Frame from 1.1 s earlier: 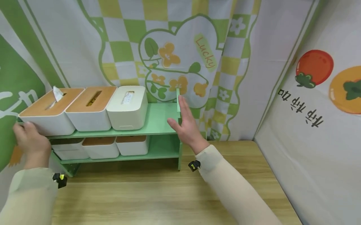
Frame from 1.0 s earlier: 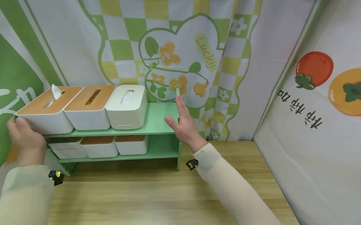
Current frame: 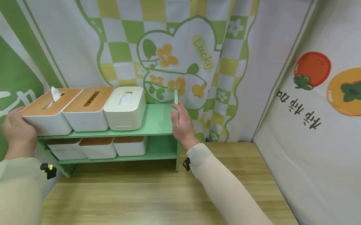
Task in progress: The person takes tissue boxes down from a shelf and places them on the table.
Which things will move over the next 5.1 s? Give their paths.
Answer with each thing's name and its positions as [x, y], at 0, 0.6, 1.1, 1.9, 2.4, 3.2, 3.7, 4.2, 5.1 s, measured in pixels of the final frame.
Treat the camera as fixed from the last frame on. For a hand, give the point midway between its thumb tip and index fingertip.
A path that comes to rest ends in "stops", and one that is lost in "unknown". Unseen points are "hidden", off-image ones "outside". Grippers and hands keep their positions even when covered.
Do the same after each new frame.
green two-tier shelf: [113, 134] [112, 135] [111, 135] [111, 134] [116, 134] [119, 134] [124, 134] [128, 135] [139, 134]
left hand: [21, 110] [22, 110] [23, 109] [26, 108] [29, 108] [34, 108] [39, 108] [46, 107] [60, 106]
right hand: [168, 107] [167, 108] [166, 109] [168, 109] [171, 109] [175, 111] [178, 111] [183, 112] [195, 113]

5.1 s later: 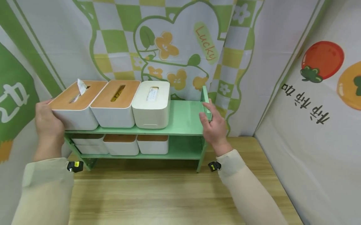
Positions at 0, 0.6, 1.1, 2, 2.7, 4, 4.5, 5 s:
green two-tier shelf: [136, 133] [141, 133] [150, 133] [163, 133] [174, 133] [177, 131] stops
left hand: [51, 101] [55, 101] [67, 102] [80, 103] [93, 105] [99, 100] [100, 99] [100, 97]
right hand: [197, 108] [201, 108] [212, 109] [225, 110] [237, 108] [240, 104] [243, 102] [244, 102]

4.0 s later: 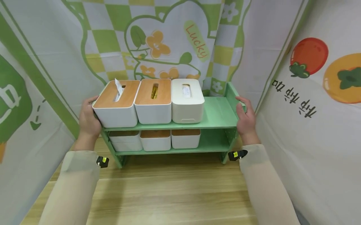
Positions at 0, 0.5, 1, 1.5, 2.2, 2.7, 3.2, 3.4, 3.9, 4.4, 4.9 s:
all-white tissue box: [187, 101] [187, 101] [187, 101] [187, 101] [187, 101] [187, 101] [189, 101] [190, 101] [193, 103] [198, 105] [201, 105]
right hand: [231, 100] [234, 98] [234, 99] [235, 99] [237, 98] [198, 102] [182, 109] [181, 108] [184, 108] [188, 109] [189, 109]

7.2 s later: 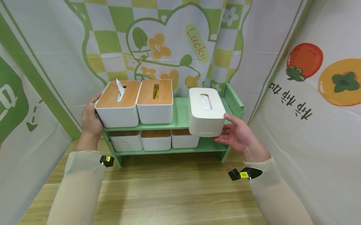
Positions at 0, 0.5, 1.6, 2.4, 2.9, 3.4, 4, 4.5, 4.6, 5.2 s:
all-white tissue box: [206, 112] [206, 114] [207, 117] [210, 138] [213, 152] [210, 164] [210, 177] [210, 181] stops
right hand: [215, 118] [214, 118] [211, 119] [218, 140] [221, 156] [216, 167] [215, 178] [214, 183] stops

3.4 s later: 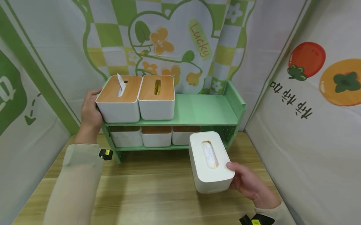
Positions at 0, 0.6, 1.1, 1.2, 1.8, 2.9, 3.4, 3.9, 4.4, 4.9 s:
all-white tissue box: [210, 161] [210, 174] [210, 178] [210, 178] [209, 179] [209, 178] [210, 178] [214, 179] [216, 179] [222, 178]
right hand: [216, 164] [215, 176] [213, 180] [213, 180] [213, 182] [202, 177] [193, 184] [197, 183] [201, 181] [210, 179]

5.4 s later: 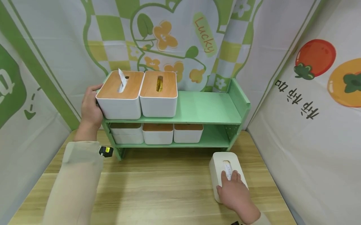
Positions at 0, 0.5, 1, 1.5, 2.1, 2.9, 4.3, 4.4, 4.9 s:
all-white tissue box: [228, 177] [234, 176] [240, 175] [244, 174] [250, 171] [253, 168] [256, 167] stops
right hand: [215, 178] [222, 176] [228, 176] [232, 174] [238, 170] [241, 167] [244, 166] stops

